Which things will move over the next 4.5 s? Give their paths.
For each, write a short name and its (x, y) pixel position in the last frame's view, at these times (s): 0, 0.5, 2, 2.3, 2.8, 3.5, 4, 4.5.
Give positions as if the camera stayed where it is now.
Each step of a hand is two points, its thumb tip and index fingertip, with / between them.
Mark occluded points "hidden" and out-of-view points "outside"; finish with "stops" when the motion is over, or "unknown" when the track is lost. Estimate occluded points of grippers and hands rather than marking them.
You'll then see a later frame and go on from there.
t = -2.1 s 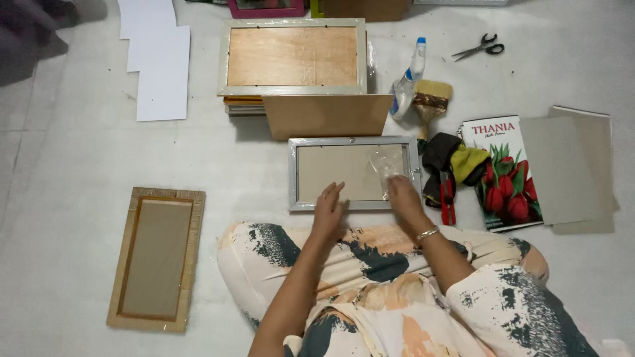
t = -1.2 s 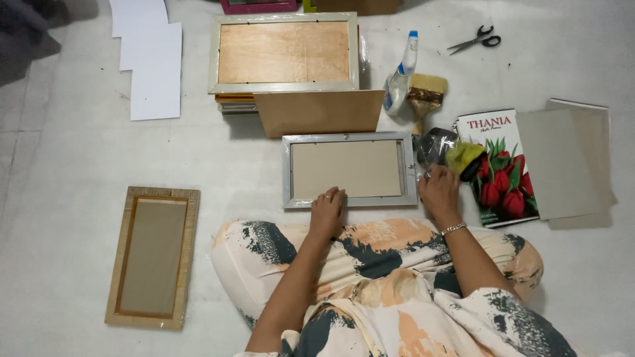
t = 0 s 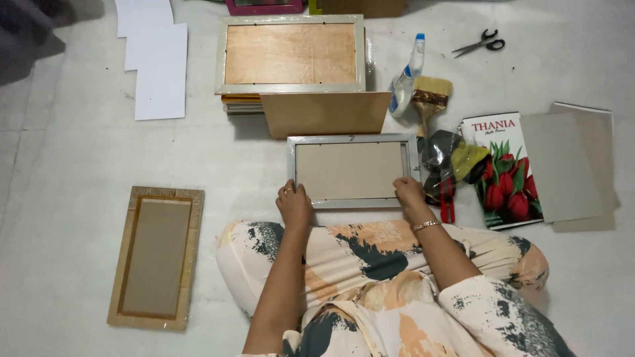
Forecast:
grey cardboard sheet: (349, 171) (350, 171) (581, 167) stops
left hand: (307, 199)/(302, 186) (307, 198)/(302, 185) (303, 193)/(295, 179) (302, 194)/(294, 181) (307, 199)/(285, 180) stops
right hand: (394, 183)/(395, 183) (397, 181)/(399, 181) (585, 213)/(591, 218) (571, 217)/(594, 222) (443, 179)/(453, 171) (419, 141)/(430, 128) (420, 109)/(419, 99) (421, 127)/(438, 122)

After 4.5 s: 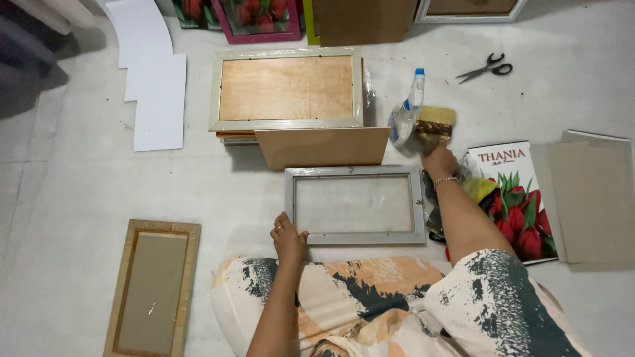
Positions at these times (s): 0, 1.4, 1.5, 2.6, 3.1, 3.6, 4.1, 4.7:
wide paint brush: (434, 131) (402, 193) (401, 192) (413, 222) (418, 210) (366, 218) (302, 191) (305, 179)
left hand: (307, 234)/(283, 214) (306, 232)/(283, 213) (306, 232)/(283, 213) (307, 236)/(284, 217) (305, 235)/(283, 217) (275, 217)/(279, 218) (246, 223)/(255, 215) (243, 218)/(255, 212)
right hand: (424, 156)/(441, 150) (408, 194)/(412, 189) (404, 191)/(407, 186) (399, 215)/(403, 208) (415, 217)/(413, 204) (366, 223)/(355, 213) (295, 203)/(294, 193) (296, 184)/(298, 176)

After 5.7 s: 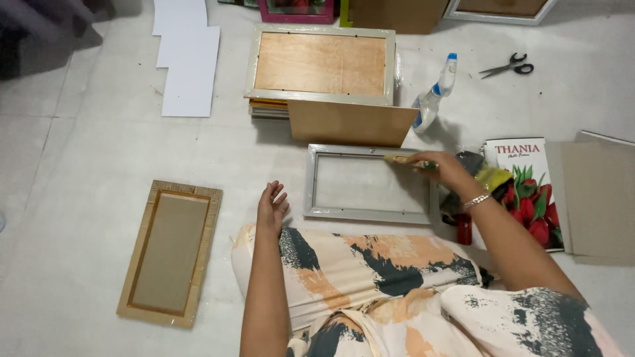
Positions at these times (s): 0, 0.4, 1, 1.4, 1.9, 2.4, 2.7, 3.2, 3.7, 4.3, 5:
wide paint brush: (409, 161) (415, 204) (393, 183) (361, 198) (345, 191) (333, 181) (325, 150) (329, 146) (366, 162) (352, 163) (436, 179)
right hand: (413, 169)/(408, 158) (416, 201)/(409, 198) (389, 182)/(390, 180) (361, 197)/(358, 193) (347, 191)/(345, 185) (331, 181)/(324, 174) (328, 159)/(323, 151) (327, 155)/(328, 148) (364, 159)/(372, 156) (353, 162)/(361, 153) (427, 182)/(431, 175)

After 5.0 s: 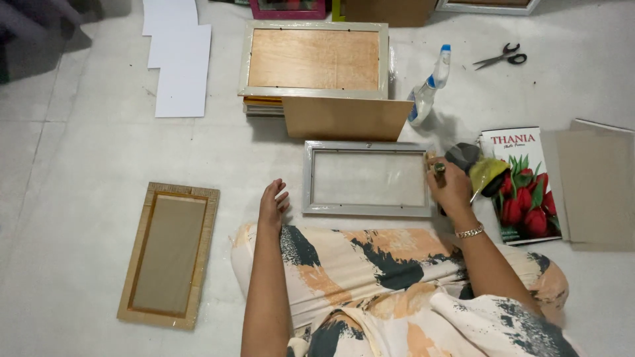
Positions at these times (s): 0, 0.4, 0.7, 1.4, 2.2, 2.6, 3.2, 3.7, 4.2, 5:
wide paint brush: (433, 171) (326, 183) (379, 188) (428, 160) (359, 192) (340, 183) (329, 187) (318, 166) (433, 161) (336, 180)
right hand: (424, 174)/(428, 168) (327, 186)/(326, 174) (386, 193)/(382, 181) (429, 161)/(430, 152) (363, 188)/(354, 179) (347, 178)/(336, 172) (330, 179)/(327, 177) (320, 167)/(319, 156) (433, 155)/(438, 152) (336, 183)/(334, 174)

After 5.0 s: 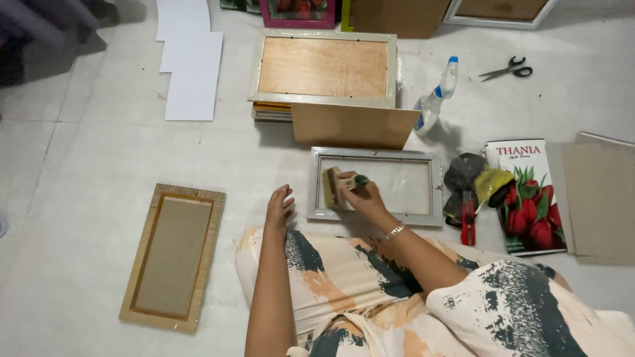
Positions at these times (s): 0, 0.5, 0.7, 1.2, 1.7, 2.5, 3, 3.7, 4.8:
wide paint brush: (339, 186) (440, 194) (386, 200) (330, 202) (438, 161) (379, 188) (350, 182) (329, 151) (338, 143)
right hand: (340, 189)/(337, 180) (430, 199)/(435, 190) (379, 214)/(378, 198) (334, 206)/(330, 194) (430, 168)/(433, 166) (380, 184)/(376, 176) (353, 183)/(346, 178) (340, 161)/(334, 152) (333, 144)/(337, 145)

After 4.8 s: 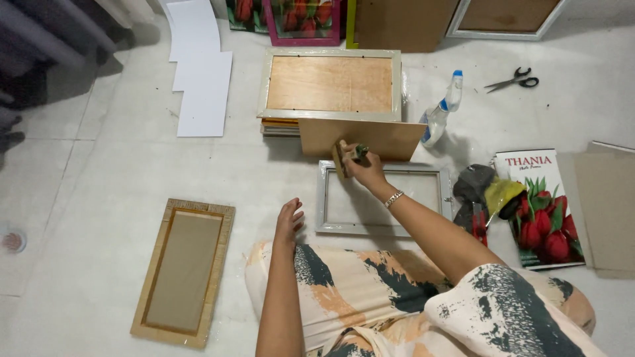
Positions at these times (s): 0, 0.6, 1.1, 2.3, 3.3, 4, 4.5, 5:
wide paint brush: (346, 158) (329, 166) (410, 180) (432, 173) (353, 204) (345, 155) (388, 163) (423, 167)
right hand: (341, 159)/(345, 159) (338, 177)/(332, 168) (428, 193)/(412, 183) (431, 178)/(426, 170) (352, 201)/(350, 194) (348, 169)/(343, 158) (387, 176)/(389, 171) (427, 185)/(427, 174)

